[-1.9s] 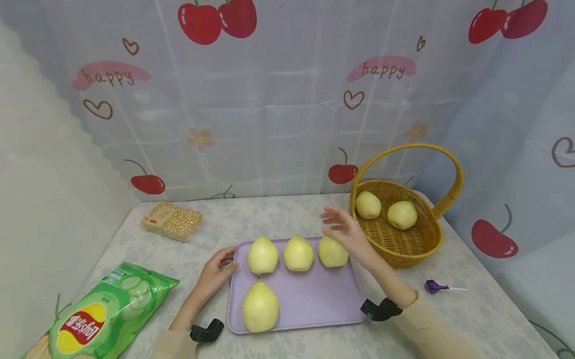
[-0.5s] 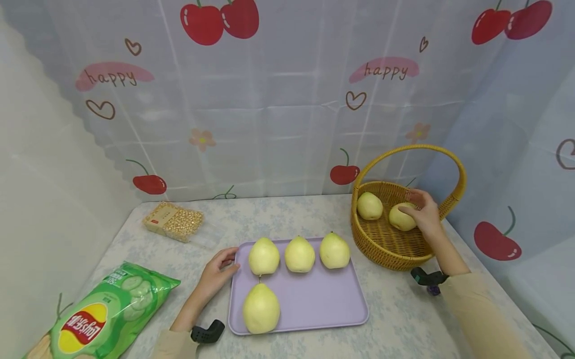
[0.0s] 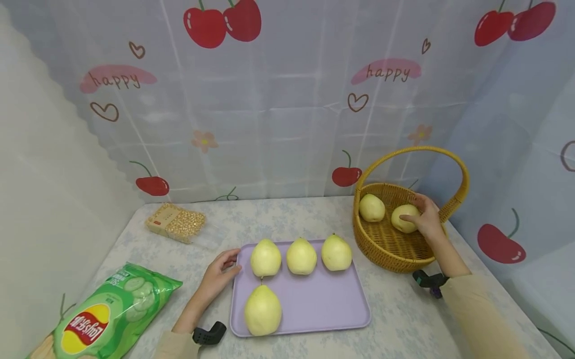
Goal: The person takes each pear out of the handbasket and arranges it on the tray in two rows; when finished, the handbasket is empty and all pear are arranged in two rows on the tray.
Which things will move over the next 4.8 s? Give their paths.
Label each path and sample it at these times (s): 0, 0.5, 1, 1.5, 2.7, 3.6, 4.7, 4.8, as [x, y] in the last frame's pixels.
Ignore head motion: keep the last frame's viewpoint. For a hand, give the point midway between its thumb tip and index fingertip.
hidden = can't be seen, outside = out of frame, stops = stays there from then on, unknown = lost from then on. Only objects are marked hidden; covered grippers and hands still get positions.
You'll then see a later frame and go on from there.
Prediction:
pale yellow pear: [405, 218] [404, 219] [403, 221] [403, 213] [315, 286] [307, 303] stops
right hand: [411, 204] [406, 212] [404, 212] [405, 202] [314, 279] [303, 299] stops

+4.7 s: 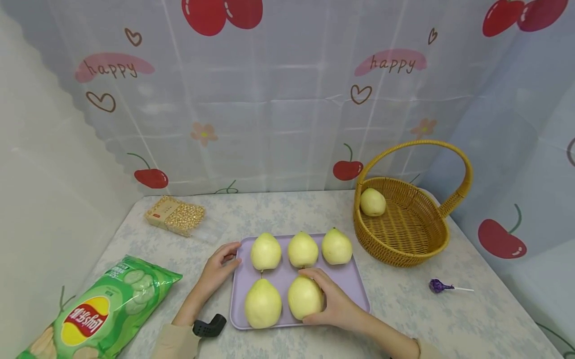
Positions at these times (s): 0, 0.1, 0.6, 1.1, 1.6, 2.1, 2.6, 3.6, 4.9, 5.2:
right hand: [302, 294] [302, 293] [302, 294] [302, 295] [304, 293] [303, 292] [326, 244] [383, 182] [378, 194] [377, 195]

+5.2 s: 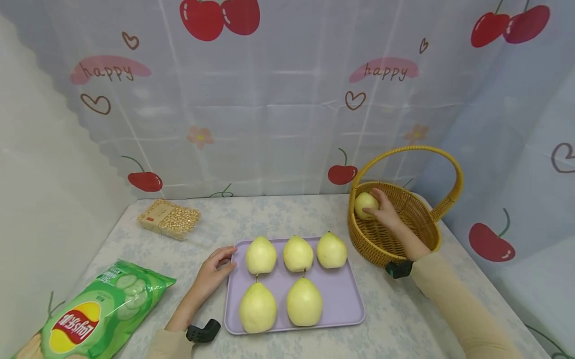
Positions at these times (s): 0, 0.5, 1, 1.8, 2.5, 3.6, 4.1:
pale yellow pear: [366, 206] [366, 211] [365, 212] [379, 201] [360, 241] [343, 295] [344, 296]
right hand: [372, 198] [371, 202] [369, 204] [385, 189] [365, 227] [341, 285] [341, 286]

